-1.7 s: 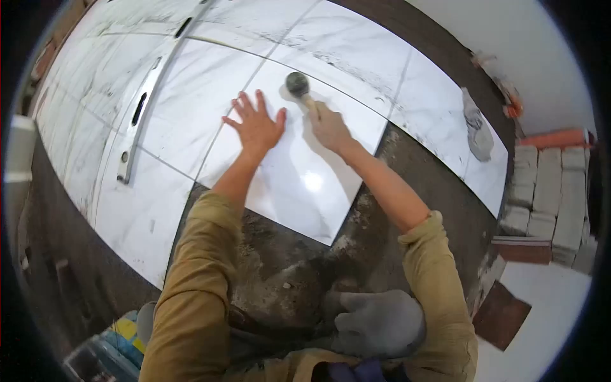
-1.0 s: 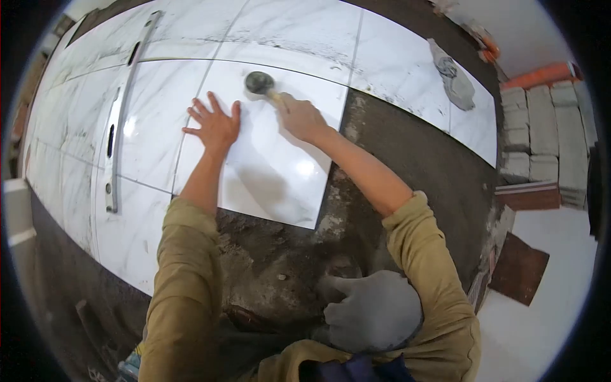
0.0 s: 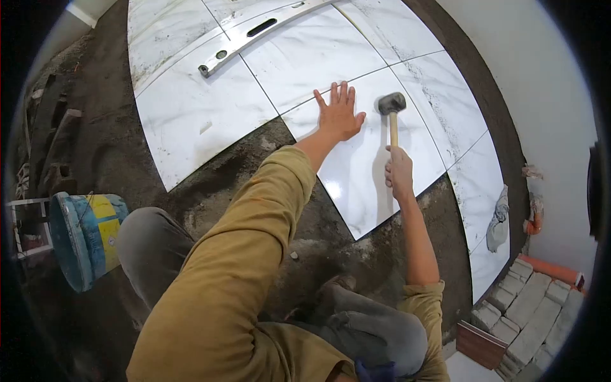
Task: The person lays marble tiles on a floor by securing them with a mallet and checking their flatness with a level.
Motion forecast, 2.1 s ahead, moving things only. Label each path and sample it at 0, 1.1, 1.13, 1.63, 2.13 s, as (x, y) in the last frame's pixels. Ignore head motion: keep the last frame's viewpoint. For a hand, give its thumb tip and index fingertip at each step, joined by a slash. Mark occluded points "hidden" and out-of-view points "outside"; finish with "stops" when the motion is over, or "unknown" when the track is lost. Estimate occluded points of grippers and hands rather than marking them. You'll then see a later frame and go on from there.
rubber mallet with wooden handle: (393, 122) (423, 162) (423, 162) (421, 161) (362, 142)
left hand: (362, 113)/(351, 88) (386, 143)/(386, 118) (386, 144)/(386, 119) (339, 133)/(340, 111) (293, 117)/(275, 101)
right hand: (396, 148)/(389, 150) (412, 188)/(411, 190) (412, 189)/(412, 191) (418, 187)/(416, 189) (366, 175)/(363, 176)

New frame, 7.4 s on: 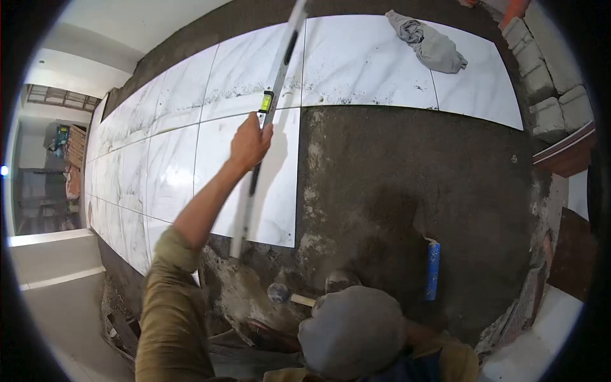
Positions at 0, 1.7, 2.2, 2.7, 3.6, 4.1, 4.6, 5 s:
rubber mallet with wooden handle: (294, 298) (294, 298) (294, 298) (331, 250) (387, 128) (408, 64) stops
silver spirit level: (268, 105) (291, 110) (290, 107) (282, 107) (167, 220) (177, 215) (185, 218) (183, 214)
left hand: (269, 125)/(256, 123) (285, 187)/(276, 179) (289, 185)/(272, 174) (279, 174)/(271, 184) (163, 284)/(155, 275) (185, 284)/(184, 261) (231, 316)/(236, 305) (244, 322)/(249, 307)

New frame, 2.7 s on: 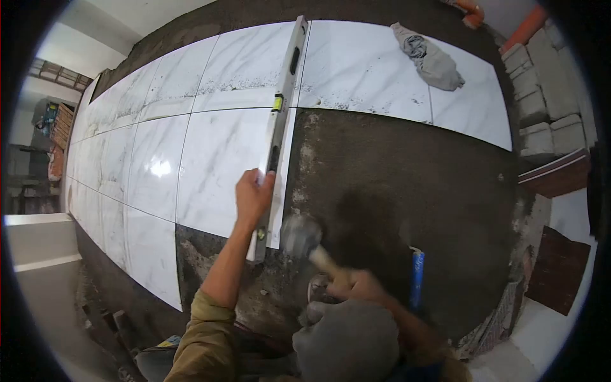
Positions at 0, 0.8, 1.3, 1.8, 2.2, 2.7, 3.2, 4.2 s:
rubber mallet with wooden handle: (316, 254) (382, 137) (409, 77) stops
silver spirit level: (281, 105) (153, 212) (160, 207) (167, 211) (165, 206) (175, 207) stops
left hand: (272, 174)/(261, 182) (144, 280)/(136, 270) (168, 281)/(168, 257) (214, 317)/(219, 306) (227, 323)/(232, 308) (229, 334)/(237, 314) (230, 329)/(238, 312) (238, 320)/(242, 300)
right hand: (330, 290)/(332, 284) (287, 77)/(251, 32) (224, 231)/(236, 218) (212, 236)/(219, 224) (219, 239)/(218, 219) (233, 245)/(234, 227) (239, 248)/(242, 225) (233, 246)/(237, 231)

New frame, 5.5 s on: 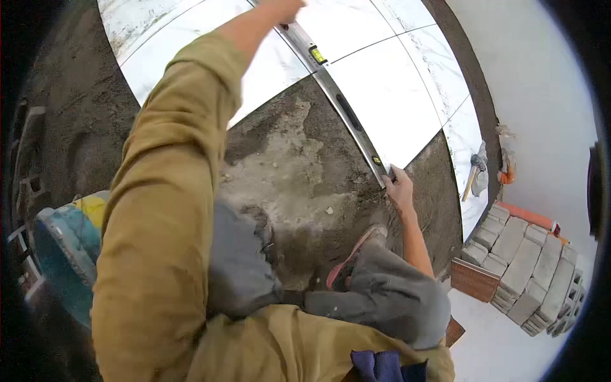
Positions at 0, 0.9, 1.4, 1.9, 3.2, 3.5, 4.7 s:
silver spirit level: (315, 57) (305, 60) (301, 59) (301, 58) (348, 33) (319, 67) (315, 69)
left hand: (295, 19)/(309, 7) (255, 22)/(264, 2) (246, 17)/outside (245, 15)/(257, 0) (367, 45)/(359, 50) (346, 73)/(331, 81) (290, 22)/(277, 4)
right hand: (385, 177)/(393, 164) (384, 176)/(391, 165) (391, 176)/(396, 171) (387, 180)/(394, 173) (416, 165)/(431, 151) (392, 180)/(396, 168) (380, 182)/(389, 165)

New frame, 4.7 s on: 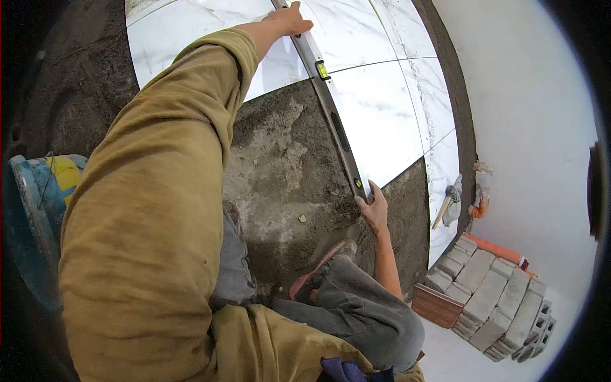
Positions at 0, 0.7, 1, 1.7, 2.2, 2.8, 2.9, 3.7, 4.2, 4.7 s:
silver spirit level: (319, 73) (320, 72) (320, 72) (319, 10) outside outside outside stops
trowel with blue handle: hidden hidden hidden hidden (414, 280) (403, 285) (408, 299) (441, 207) (445, 196) (443, 199)
left hand: (304, 24)/(296, 4) (303, 25)/(292, 1) (303, 25)/(297, 4) (346, 81)/(326, 75) (257, 19)/(244, 2) (279, 1)/outside (293, 8)/outside (391, 210)/(400, 199) (375, 263)/(388, 241) (375, 262)/(385, 246)
right hand: (358, 196)/(369, 181) (364, 194)/(367, 187) (364, 193)/(368, 187) (366, 205)/(381, 181) (381, 260)/(378, 256) (396, 293)/(397, 296) (399, 308)/(405, 309) (430, 213)/(430, 211) (435, 200)/(433, 198) (436, 205)/(435, 203)

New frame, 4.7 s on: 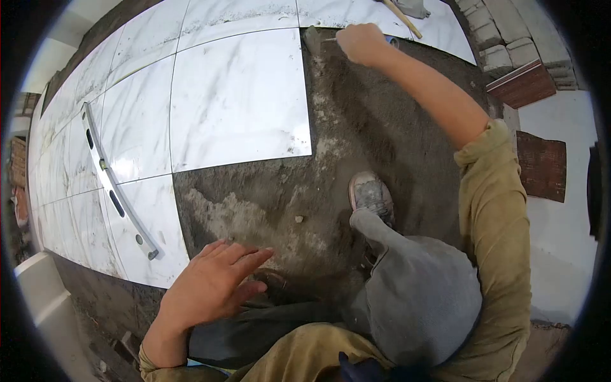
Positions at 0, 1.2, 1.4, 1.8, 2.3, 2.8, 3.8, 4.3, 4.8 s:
trowel with blue handle: (337, 39) (356, 110) (348, 126) (352, 144) (335, 134) (342, 130) (313, 194) (293, 207) (244, 230)
left hand: (263, 291)/(271, 254) (277, 326)/(291, 293) (277, 328)/(293, 295) (279, 327)/(291, 294) (275, 319)/(283, 288) (273, 327)/(279, 297) (262, 343)/(262, 329) (249, 347)/(252, 331) (259, 347)/(259, 332)
right hand: (354, 46)/(352, 44) (378, 115)/(373, 105) (372, 127)/(367, 120) (381, 144)/(378, 138) (366, 123)/(362, 114) (367, 122)/(364, 114) (335, 194)/(343, 178) (307, 201)/(318, 188) (261, 220)/(274, 205)

